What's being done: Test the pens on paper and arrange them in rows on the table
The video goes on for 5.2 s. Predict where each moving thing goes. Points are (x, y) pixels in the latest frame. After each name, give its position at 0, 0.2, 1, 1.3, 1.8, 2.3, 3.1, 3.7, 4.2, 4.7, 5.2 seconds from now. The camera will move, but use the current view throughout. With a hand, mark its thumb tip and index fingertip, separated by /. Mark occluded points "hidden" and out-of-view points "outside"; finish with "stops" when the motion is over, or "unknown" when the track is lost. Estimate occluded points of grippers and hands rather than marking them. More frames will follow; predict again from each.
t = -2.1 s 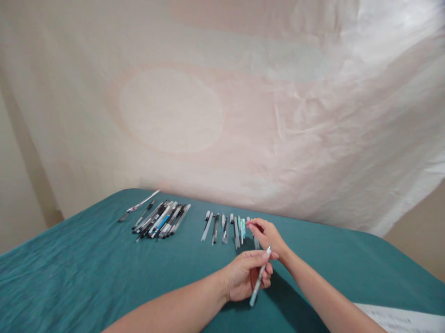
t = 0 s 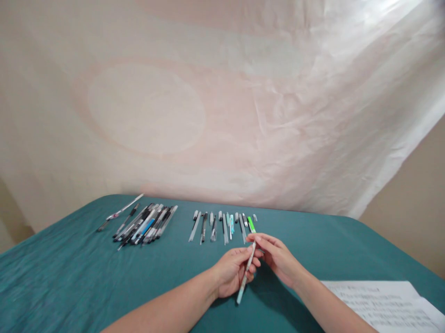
white pen: (246, 274) (246, 274) (246, 271) (246, 270) (246, 271) (245, 271) (245, 270) (246, 271) (246, 266) (248, 258) (266, 229)
small pen tip cone: hidden hidden hidden (257, 236) (258, 224) stops
left hand: (252, 246)/(260, 254) (253, 247)/(259, 256) (253, 248)/(258, 255) (253, 248)/(258, 255) (252, 249)/(256, 255) (252, 249)/(256, 255) (251, 246)/(255, 252) (253, 249)/(256, 255) (249, 244)/(252, 251) (245, 238)/(248, 242) (244, 238)/(245, 243)
right hand: (258, 239)/(251, 241) (258, 241)/(257, 248) (258, 241)/(253, 243) (263, 234)/(257, 234) (259, 225)/(261, 229) (256, 224)/(261, 228) (255, 239)/(252, 243) (260, 212)/(263, 217) (258, 217)/(260, 223) (247, 259)/(251, 266) (263, 228)/(268, 231)

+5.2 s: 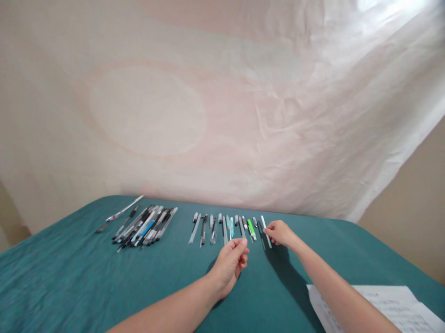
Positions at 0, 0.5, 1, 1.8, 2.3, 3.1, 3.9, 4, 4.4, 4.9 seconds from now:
translucent gray pen: (168, 223) (168, 223) (168, 223) (170, 219) (241, 258) (232, 299) (232, 287) (232, 287) (232, 288) (230, 299)
left hand: (245, 241)/(246, 246) (272, 287)/(277, 274) unknown
right hand: (263, 231)/(268, 235) (261, 223)/(262, 227) (240, 228)/(239, 229) (238, 289)/(233, 292) (261, 255)/(249, 259) (252, 258)/(242, 264) (253, 260)/(243, 267) (253, 260)/(242, 267) (253, 261)/(244, 268) (267, 245)/(258, 248)

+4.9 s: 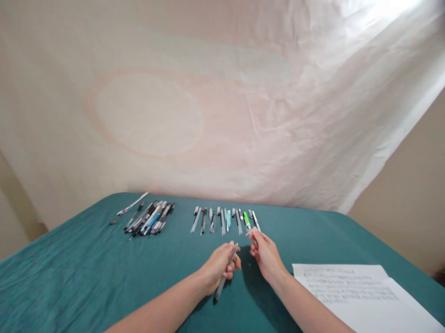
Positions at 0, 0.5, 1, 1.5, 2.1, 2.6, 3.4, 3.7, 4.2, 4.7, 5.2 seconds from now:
translucent gray pen: (225, 273) (226, 271) (227, 270) (227, 268) (235, 267) (223, 233) stops
clear pen cap: (250, 232) (260, 215) (257, 213) stops
left hand: (235, 241)/(240, 250) (236, 248)/(237, 251) (237, 248)/(237, 251) (234, 245)/(235, 248) (241, 249)/(248, 257) (224, 231)/(228, 232) (222, 232)/(224, 235) stops
right hand: (255, 230)/(249, 233) (260, 210)/(261, 213) (257, 208)/(258, 209) (241, 231)/(238, 240) (243, 238)/(241, 244) (246, 236)/(236, 244) (241, 242)/(240, 251) stops

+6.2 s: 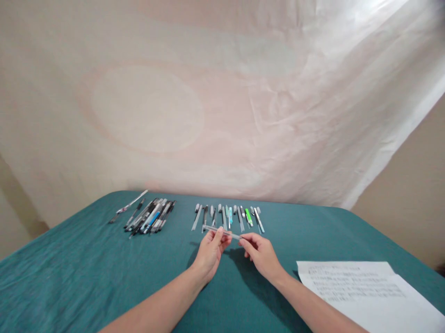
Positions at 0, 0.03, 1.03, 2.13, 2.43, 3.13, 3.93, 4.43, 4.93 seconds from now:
thin pen refill: hidden hidden hidden hidden hidden (244, 239) (271, 222) (267, 223) (265, 224)
right hand: (244, 241)/(240, 241) (244, 241)/(240, 241) (247, 238)/(245, 236) (261, 214)/(262, 215) (263, 214)/(262, 216) (264, 244)/(262, 248) (278, 232)/(281, 238) (274, 233)/(276, 239) (271, 233)/(273, 239)

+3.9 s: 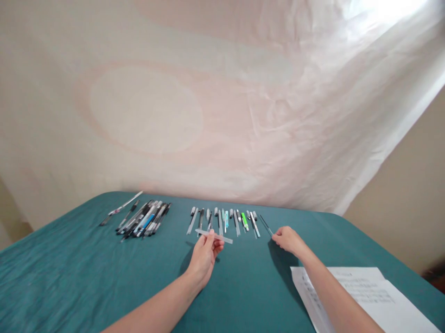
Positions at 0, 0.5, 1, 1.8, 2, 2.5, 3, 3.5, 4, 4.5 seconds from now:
translucent gray pen: (214, 236) (216, 235) (217, 236) (226, 237) (229, 236) (269, 225) (265, 226) (261, 224) stops
black and clear pen: (161, 218) (161, 218) (161, 218) (161, 218) (161, 218) (161, 218) (161, 218) (161, 218) (161, 214) (174, 210)
left hand: (214, 232)/(217, 237) (216, 232)/(218, 237) (217, 232)/(219, 237) (228, 238)/(229, 244) (228, 239)/(231, 244) (224, 236)/(231, 241) (224, 235)/(232, 242) (208, 226)/(210, 224) (167, 222)/(165, 220) (175, 215)/(173, 217)
right hand: (274, 237)/(277, 243) (270, 238)/(272, 244) (267, 238)/(269, 244) (240, 253)/(238, 254) (243, 251)/(241, 253) (275, 232)/(274, 236) (268, 229)/(270, 234) (268, 231)/(268, 236) (271, 228)/(270, 231) (272, 223)/(270, 225)

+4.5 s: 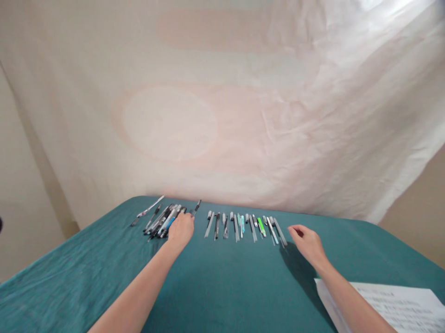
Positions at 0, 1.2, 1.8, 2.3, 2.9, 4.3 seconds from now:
black and clear pen: (193, 213) (247, 269) (244, 269) (240, 278) (240, 278) (241, 263)
dark pen cap: hidden hidden hidden (272, 235) (282, 220) (281, 221)
left hand: (195, 218)/(193, 219) (255, 248)/(257, 261) (254, 249)/(257, 261) (252, 252)/(255, 263) (252, 254)/(252, 261) (235, 237)/(238, 238)
right hand: (292, 229)/(289, 231) (261, 244)/(253, 248) (257, 246)/(255, 256) (273, 229)/(268, 233) (280, 215)/(280, 214) (246, 258)/(246, 271)

